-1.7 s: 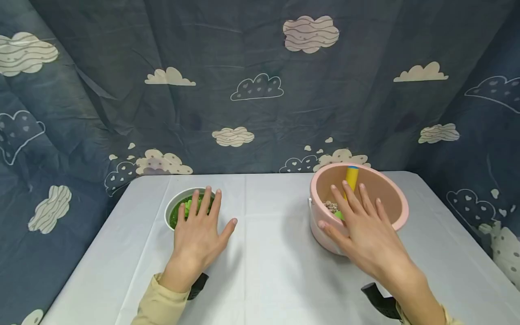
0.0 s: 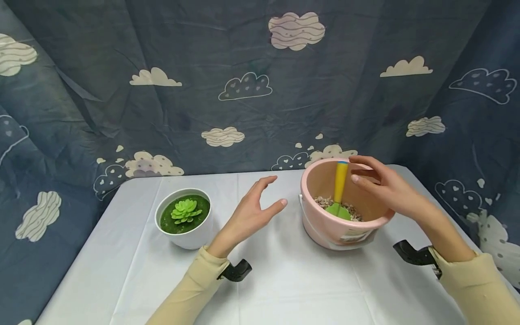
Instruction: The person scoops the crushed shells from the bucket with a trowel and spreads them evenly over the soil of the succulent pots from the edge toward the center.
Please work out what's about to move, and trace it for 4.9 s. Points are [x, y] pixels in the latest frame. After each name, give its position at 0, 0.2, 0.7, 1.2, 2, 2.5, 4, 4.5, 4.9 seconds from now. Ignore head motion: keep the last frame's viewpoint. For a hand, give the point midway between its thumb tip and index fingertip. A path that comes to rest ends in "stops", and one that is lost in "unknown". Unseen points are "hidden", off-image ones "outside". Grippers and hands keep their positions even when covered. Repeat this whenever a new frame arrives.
green trowel with yellow handle: [338, 196] [338, 196] [338, 196] [336, 200] [345, 179] [346, 177] [338, 185] [335, 186] [333, 189]
left hand: [289, 188] [298, 187] [316, 188] [321, 184] [320, 184] unknown
right hand: [356, 170] [353, 167] [344, 169] [341, 174] [366, 154] [366, 162] [356, 165] [353, 170] [350, 173]

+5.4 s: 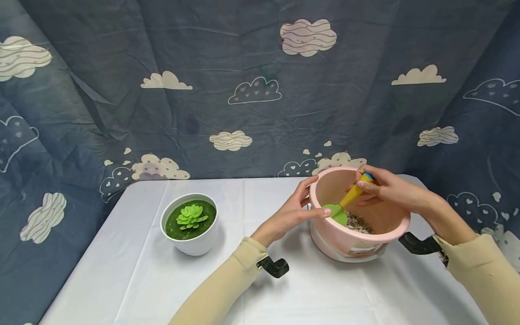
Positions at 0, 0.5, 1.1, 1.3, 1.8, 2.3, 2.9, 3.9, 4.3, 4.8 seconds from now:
green trowel with yellow handle: [346, 200] [350, 204] [352, 206] [353, 206] [369, 203] [376, 201] [385, 196] [386, 194] [384, 190] [372, 185]
left hand: [329, 192] [330, 191] [329, 193] [329, 192] [330, 192] [330, 192] [330, 192] [321, 194] [310, 192] [294, 190]
right hand: [361, 185] [363, 186] [363, 183] [366, 180] [391, 177] [403, 180] [420, 177] [431, 176] [431, 173] [417, 168]

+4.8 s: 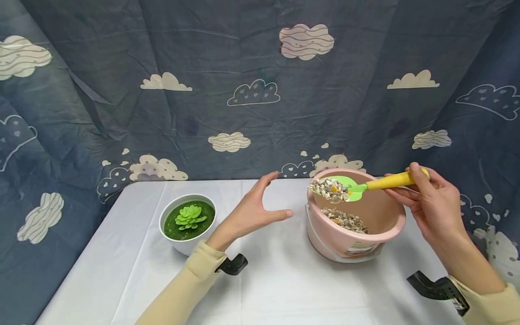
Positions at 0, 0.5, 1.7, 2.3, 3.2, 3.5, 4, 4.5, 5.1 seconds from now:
green trowel with yellow handle: [368, 186] [352, 183] [311, 183] [293, 185] [257, 194] [245, 195] [228, 195] [220, 198] [216, 199]
left hand: [293, 190] [273, 187] [215, 195] [190, 209] [188, 216] stops
right hand: [412, 169] [394, 164] [352, 162] [333, 164] [293, 169] [282, 172] [263, 174] [253, 176] [248, 179]

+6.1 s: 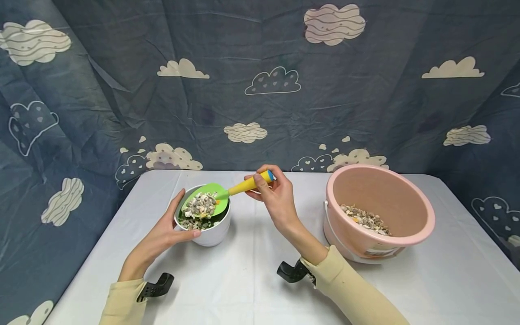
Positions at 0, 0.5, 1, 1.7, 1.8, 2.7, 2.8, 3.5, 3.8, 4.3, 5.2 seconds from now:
green trowel with yellow handle: [228, 192] [230, 192] [229, 190] [224, 186] [224, 186] [219, 187] [219, 187] [222, 186] [224, 183] [222, 181] [218, 180]
right hand: [262, 174] [264, 174] [259, 169] [248, 166] [246, 166] [239, 167] [238, 168] [244, 165] [245, 161] [238, 160] [230, 159]

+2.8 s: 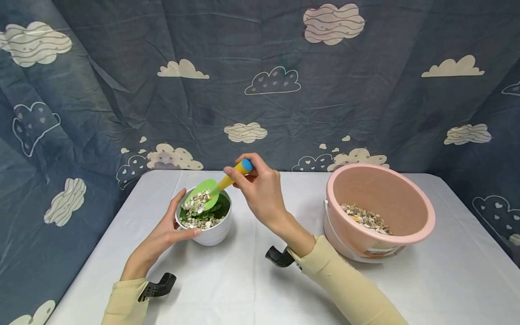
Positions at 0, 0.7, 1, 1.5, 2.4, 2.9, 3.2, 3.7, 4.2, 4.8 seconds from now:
green trowel with yellow handle: [219, 187] [222, 186] [224, 183] [222, 181] [218, 180] [221, 179] [223, 179] [226, 180] [231, 181] [235, 179]
right hand: [238, 168] [244, 165] [245, 161] [238, 160] [231, 159] [236, 158] [238, 157] [246, 156] [256, 156] [264, 156]

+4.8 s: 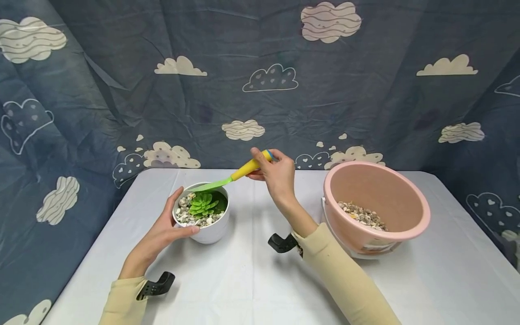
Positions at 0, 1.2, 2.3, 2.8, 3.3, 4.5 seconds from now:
green trowel with yellow handle: [232, 177] [260, 176] [323, 167] [349, 167] [375, 168] [405, 178]
left hand: [199, 206] [198, 206] [215, 190] [242, 186] [271, 192] [321, 192]
right hand: [262, 154] [299, 159] [370, 154] [400, 155] [431, 157] [452, 161]

